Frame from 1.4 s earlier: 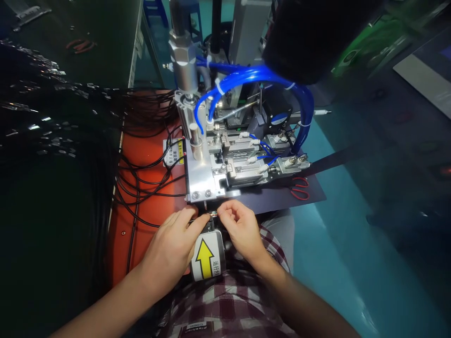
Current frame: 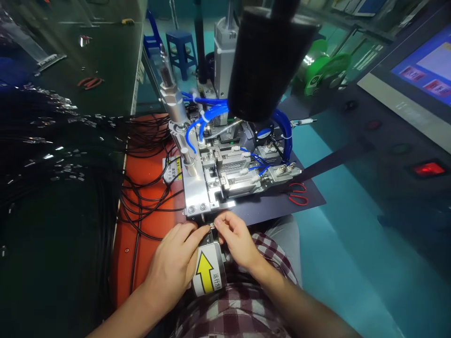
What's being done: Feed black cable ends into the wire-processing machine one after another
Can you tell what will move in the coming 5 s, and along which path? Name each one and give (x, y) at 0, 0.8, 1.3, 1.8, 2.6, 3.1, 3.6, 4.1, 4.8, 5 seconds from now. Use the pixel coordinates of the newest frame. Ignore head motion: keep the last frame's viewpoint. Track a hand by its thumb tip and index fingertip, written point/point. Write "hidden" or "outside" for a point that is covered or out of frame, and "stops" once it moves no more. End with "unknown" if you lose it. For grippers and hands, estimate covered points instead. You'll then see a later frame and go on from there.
black cable with stripped end: (210, 226) (209, 229) (180, 235) (159, 213) stops
black cable with stripped end: hidden hidden hidden hidden (152, 281) (124, 280) (135, 277) (134, 277) (138, 273) (136, 273)
left hand: (198, 241)/(209, 229) (196, 237)/(209, 229) (166, 267)/(175, 238) (166, 265)/(174, 236) (130, 272)/(155, 259) (191, 276)/(201, 247) (214, 253)/(223, 238) (213, 254)/(223, 239) (216, 252)/(222, 246) (216, 248)/(217, 253)
right hand: (214, 219)/(217, 229) (214, 220)/(216, 232) (228, 217)/(226, 229) (241, 223)/(238, 233) (241, 234)/(241, 238) (206, 259)/(207, 257) (229, 231)/(224, 235) (223, 237)/(223, 247) (216, 250)/(221, 258) (215, 249)/(220, 260)

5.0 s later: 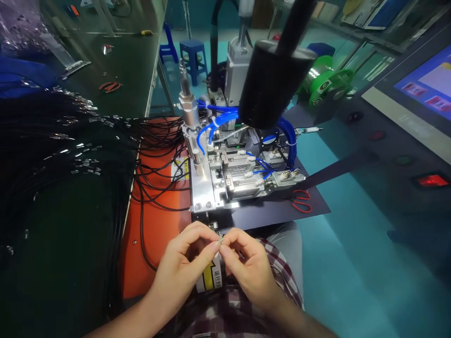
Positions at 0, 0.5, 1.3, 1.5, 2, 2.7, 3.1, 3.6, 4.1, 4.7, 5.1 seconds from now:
black cable with stripped end: (147, 259) (150, 252) (152, 248) (152, 248) (153, 249) (153, 248) (154, 248) (154, 251) (148, 254) (147, 256) (141, 255)
left hand: (220, 242)/(220, 248) (212, 238)/(212, 248) (216, 242)/(216, 249) (217, 243)/(216, 247) (218, 247)/(217, 251) (218, 249)/(219, 255) (218, 250)/(219, 254) (225, 260)/(220, 267) (218, 240)/(215, 249) (214, 235)/(213, 242) (209, 238)/(214, 233)
right hand: (219, 245)/(222, 255) (214, 247)/(217, 260) (225, 242)/(226, 246) (221, 246)/(225, 249) (228, 236)/(227, 244) (227, 240)/(225, 248) (225, 245)/(224, 252) (224, 250)/(229, 256) (220, 242)/(217, 243) (220, 238)/(224, 249) (223, 227)/(227, 234)

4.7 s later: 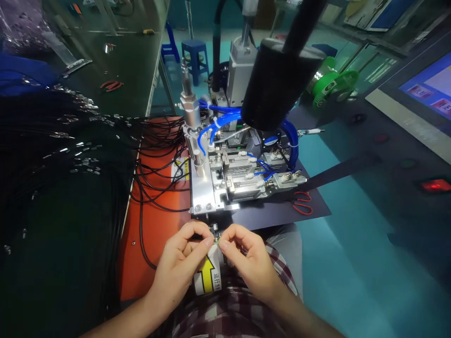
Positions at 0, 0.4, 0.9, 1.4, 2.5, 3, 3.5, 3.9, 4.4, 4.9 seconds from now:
black cable with stripped end: (146, 258) (145, 251) (144, 241) (145, 239) (143, 242) (141, 241) (145, 241) (145, 244) (147, 243) (144, 244)
left hand: (215, 238)/(213, 244) (209, 239)/(214, 235) (202, 237)/(214, 228) (201, 237)/(213, 227) (200, 240)/(214, 228) (200, 240)/(214, 228) (203, 239)/(215, 228) (200, 238)/(212, 228) stops
right hand: (221, 240)/(224, 251) (223, 229)/(227, 236) (220, 224)/(223, 230) (220, 223)/(222, 230) (222, 224)/(222, 229) (223, 222)/(223, 229) (221, 231)/(221, 237) (222, 225)/(224, 232) (216, 221)/(218, 227) (215, 221)/(218, 227)

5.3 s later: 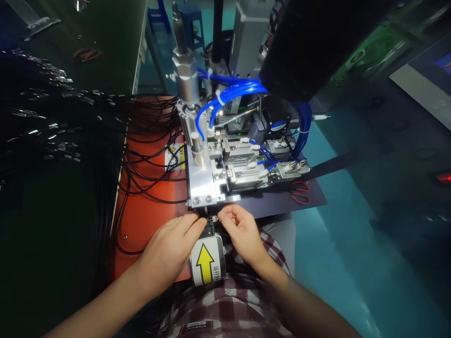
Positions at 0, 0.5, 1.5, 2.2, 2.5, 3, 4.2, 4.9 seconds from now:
black cable with stripped end: (127, 252) (129, 252) (127, 257) (153, 216) stops
left hand: (194, 232)/(206, 220) (185, 243)/(203, 222) (196, 238)/(209, 223) (177, 257)/(175, 227) (175, 244)/(174, 216) outside (220, 252)/(221, 264) (216, 242)/(216, 256)
right hand: (219, 213)/(220, 218) (216, 213)/(219, 221) (217, 213)/(218, 222) (232, 210)/(224, 220) (237, 218)/(231, 227) (257, 218)/(250, 225) (227, 243)/(225, 251) (221, 236)/(220, 251)

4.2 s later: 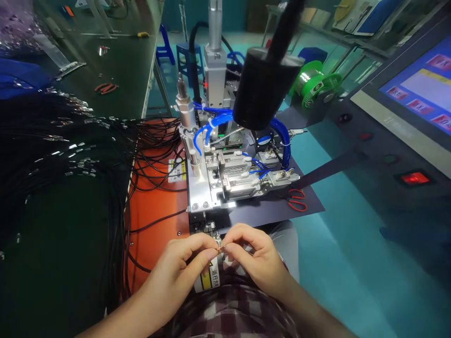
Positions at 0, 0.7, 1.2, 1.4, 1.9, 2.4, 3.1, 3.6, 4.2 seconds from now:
left hand: (218, 251)/(219, 263) (213, 243)/(214, 257) (212, 239)/(211, 254) (212, 238)/(212, 252) (213, 242)/(213, 255) (214, 240)/(209, 248) (215, 241)/(211, 251) (214, 240)/(211, 250) (213, 237)/(211, 245)
right hand: (224, 244)/(222, 251) (219, 238)/(218, 251) (218, 241)/(215, 248) (220, 237)/(217, 246) (221, 239)/(218, 248) (222, 235)/(222, 240) (216, 242)/(220, 242) (215, 241)/(221, 240) (214, 246)/(217, 253)

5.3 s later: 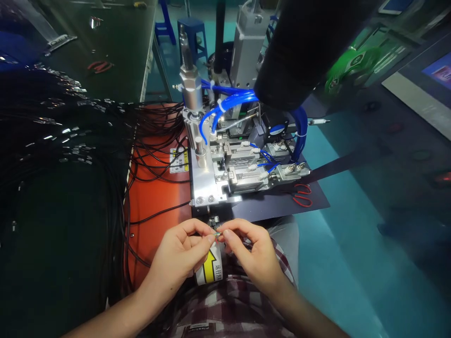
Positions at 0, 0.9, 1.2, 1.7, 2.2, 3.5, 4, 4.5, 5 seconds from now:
left hand: (219, 233)/(213, 239) (220, 241)/(220, 240) (219, 242)/(217, 247) (203, 229)/(216, 222) (202, 231)/(217, 219) (204, 231)/(215, 219) (203, 231)/(214, 221) (196, 233)/(211, 220) (195, 232)/(210, 221)
right hand: (223, 231)/(216, 234) (222, 231)/(226, 241) (222, 236)/(226, 246) (222, 216)/(225, 223) (222, 215)/(224, 221) (224, 216)/(224, 224) (221, 219)/(221, 228) (222, 219)/(225, 226) (217, 212)/(217, 219)

